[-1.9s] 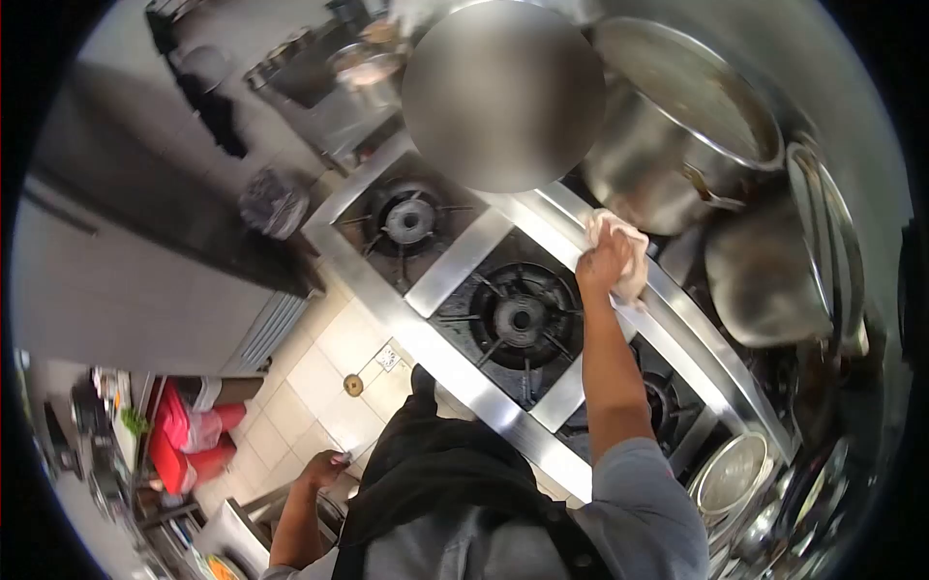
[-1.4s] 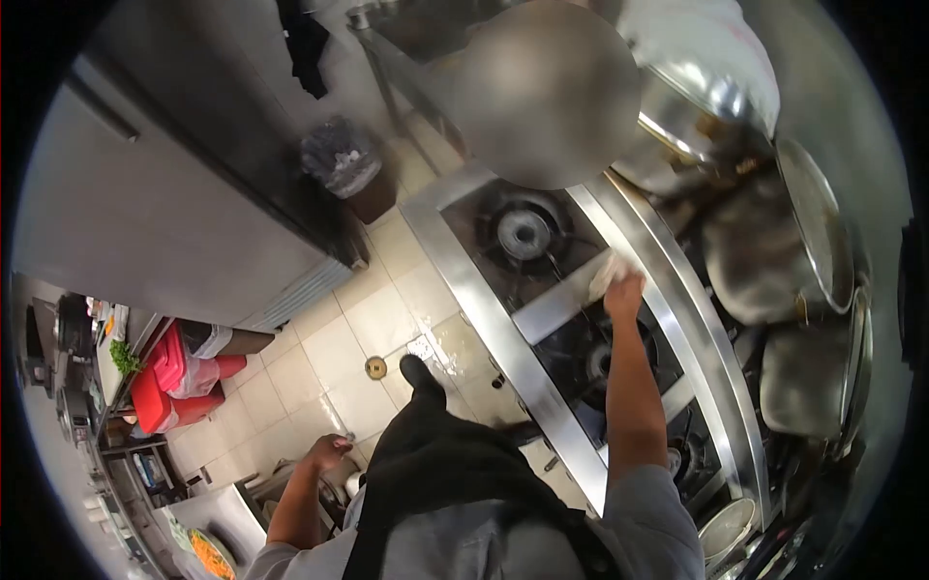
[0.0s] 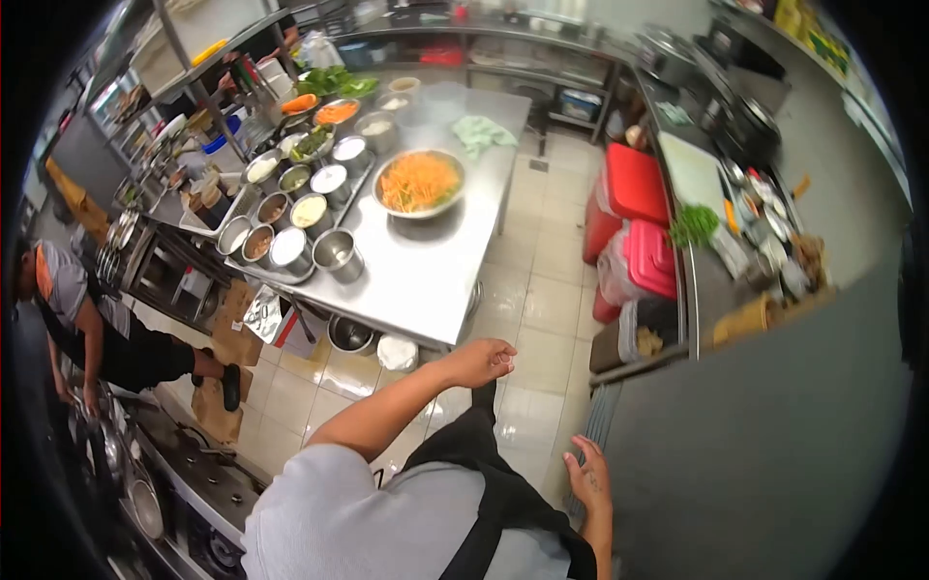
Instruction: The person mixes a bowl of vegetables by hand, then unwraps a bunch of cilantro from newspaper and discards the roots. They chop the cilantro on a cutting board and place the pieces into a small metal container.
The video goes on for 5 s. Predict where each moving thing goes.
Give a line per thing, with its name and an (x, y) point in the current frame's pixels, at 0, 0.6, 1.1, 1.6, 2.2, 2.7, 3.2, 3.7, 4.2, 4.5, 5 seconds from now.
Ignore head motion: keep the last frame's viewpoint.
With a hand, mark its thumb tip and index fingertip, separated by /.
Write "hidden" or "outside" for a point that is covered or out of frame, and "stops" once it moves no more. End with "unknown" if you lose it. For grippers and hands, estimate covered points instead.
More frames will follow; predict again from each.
metal colander of shredded vegetables: (420, 183) (420, 183) (418, 183) (430, 175) (430, 171) (288, 489) (217, 457) (152, 368) (128, 295) (119, 257) (113, 225)
left hand: (508, 365)/(508, 351) (421, 212)/(412, 221) (426, 207)/(412, 212) (432, 204)/(418, 207) (444, 221)/(426, 222) (333, 535)/(318, 527) (237, 501)/(233, 492) (156, 407)/(156, 402) (122, 322)/(125, 315) (112, 281)/(117, 276) (110, 245)/(113, 242)
right hand: (567, 456)/(575, 441) (536, 232)/(533, 221) (519, 158)/(511, 147) (476, 136)/(481, 130) (475, 140)/(479, 134) (507, 206)/(514, 198) (435, 363)/(456, 374) (251, 371)/(263, 369) (186, 322)/(197, 321) (164, 286)/(173, 285) (148, 233)/(153, 233)

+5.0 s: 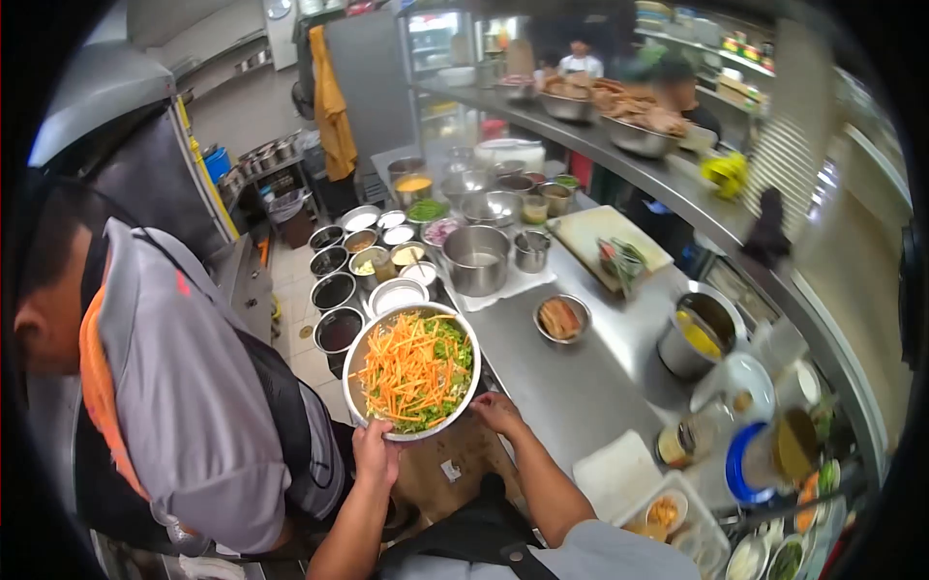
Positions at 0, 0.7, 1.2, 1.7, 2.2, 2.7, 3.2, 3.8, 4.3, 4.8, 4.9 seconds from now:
metal colander of shredded vegetables: (412, 370) (340, 224) (347, 210) (350, 221) (374, 204) (403, 199) (399, 200) (380, 208) stops
handful of sliced green vegetables: hidden hidden hidden (418, 214) (426, 203) (415, 167) (395, 184) (382, 208) (375, 208) stops
left hand: (382, 421)/(388, 401) (318, 252)/(326, 250) (324, 228)/(330, 230) (326, 230)/(327, 230) (354, 214)/(355, 217) (384, 209)/(384, 211) (378, 211)/(381, 211) (358, 219)/(360, 220) stops
right hand: (468, 404)/(474, 402) (458, 273)/(461, 260) (434, 197)/(439, 181) (423, 212)/(423, 199) (429, 193)/(429, 186) (417, 164)/(415, 161) (397, 174)/(395, 172) (421, 173)/(422, 175) (423, 187)/(424, 186) stops

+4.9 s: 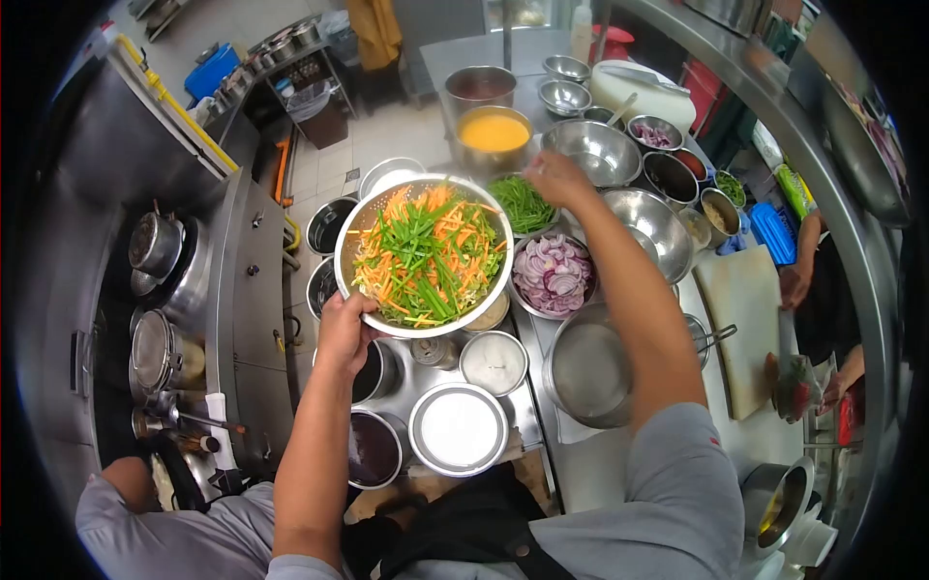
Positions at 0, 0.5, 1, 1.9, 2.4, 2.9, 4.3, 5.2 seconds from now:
metal colander of shredded vegetables: (424, 255) (428, 268) (433, 269) (465, 259) (472, 448) (492, 554) hidden hidden
handful of sliced green vegetables: (418, 242) (422, 252) (426, 253) (462, 245) hidden hidden hidden hidden
handful of red onion slices: hidden (545, 274) (541, 264) (585, 175) (440, 513) outside hidden hidden
left hand: (369, 296)/(375, 281) (372, 306)/(378, 290) (378, 305)/(383, 294) (409, 298)/(413, 283) (399, 510)/(414, 483) outside/(430, 572) unknown
right hand: (520, 178)/(533, 165) (550, 294)/(531, 260) (555, 276)/(543, 259) (582, 161)/(577, 159) (428, 500)/(437, 469) outside unknown

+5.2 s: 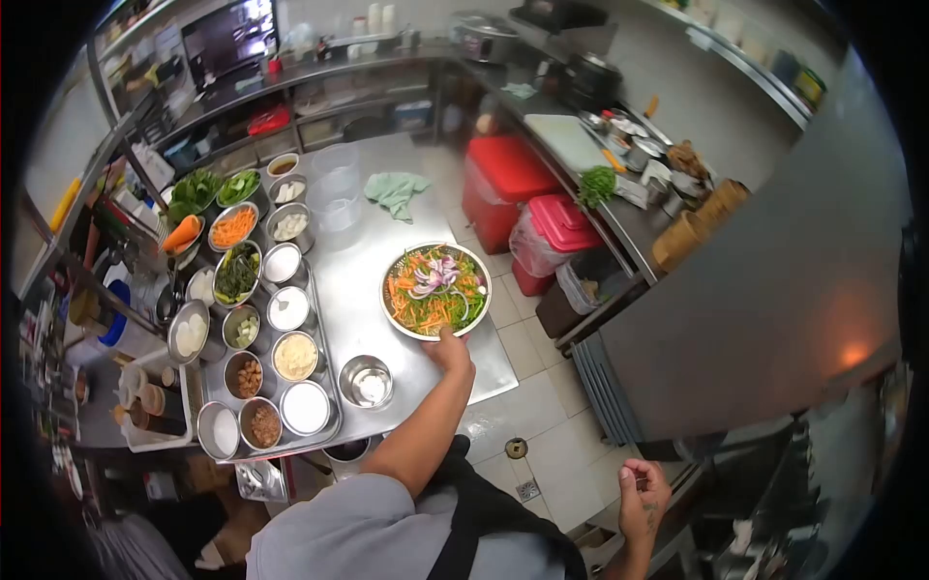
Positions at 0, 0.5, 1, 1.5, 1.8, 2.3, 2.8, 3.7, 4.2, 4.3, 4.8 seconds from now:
metal colander of shredded vegetables: (436, 290) (403, 278) stops
handful of red onion slices: (436, 275) (428, 243) (428, 243) hidden hidden hidden hidden hidden hidden hidden hidden
left hand: (448, 323)/(426, 317) (432, 301)/(409, 313) (422, 261)/(415, 261) (406, 261)/(398, 262) (401, 259)/(387, 261) (375, 264)/(371, 267) (385, 255)/(371, 271) (389, 281)/(384, 290) (377, 277)/(375, 281) (380, 267)/(376, 282) (372, 274)/(373, 280)
right hand: (622, 468)/(627, 463) (624, 324)/(624, 321) (508, 238)/(499, 234) (418, 257)/(378, 248) (427, 255)/(381, 266) (405, 247)/(378, 261) (413, 238)/(374, 260) (414, 249)/(390, 281) (407, 227)/(395, 246) (414, 226)/(388, 243) (401, 240)/(370, 252)

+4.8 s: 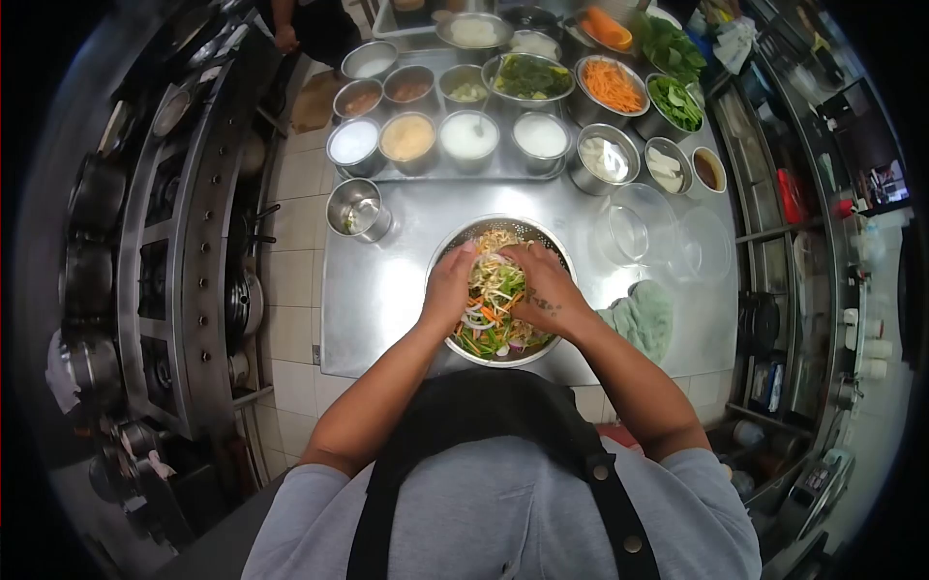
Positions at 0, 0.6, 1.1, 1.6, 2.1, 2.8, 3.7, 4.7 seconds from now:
left hand: (472, 245)/(481, 250) (481, 281)/(478, 245) (477, 246)/(489, 237) (484, 266)/(485, 248) (499, 305)/(494, 244) (509, 273)/(517, 232) (539, 318)/(540, 309) (460, 299)/(456, 283)
right hand: (518, 303)/(506, 249) (499, 300)/(500, 234) (522, 318)/(496, 259) (538, 294)/(525, 243) (526, 314)/(527, 242) (546, 286)/(532, 255) (572, 279)/(566, 270) (574, 295)/(580, 276)

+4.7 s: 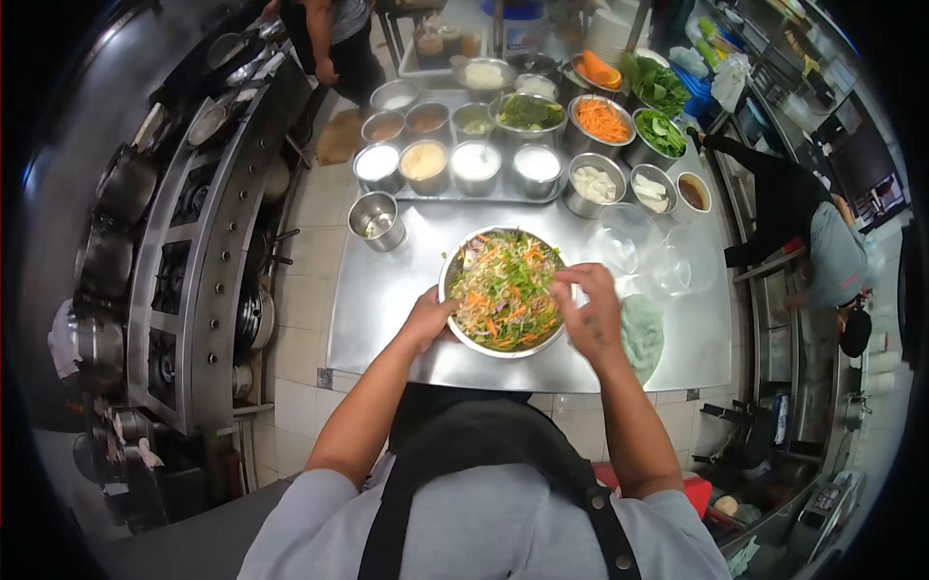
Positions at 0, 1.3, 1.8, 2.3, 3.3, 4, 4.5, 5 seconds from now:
metal colander of shredded vegetables: (505, 291) hidden (633, 527) (701, 553) (778, 533) outside outside hidden

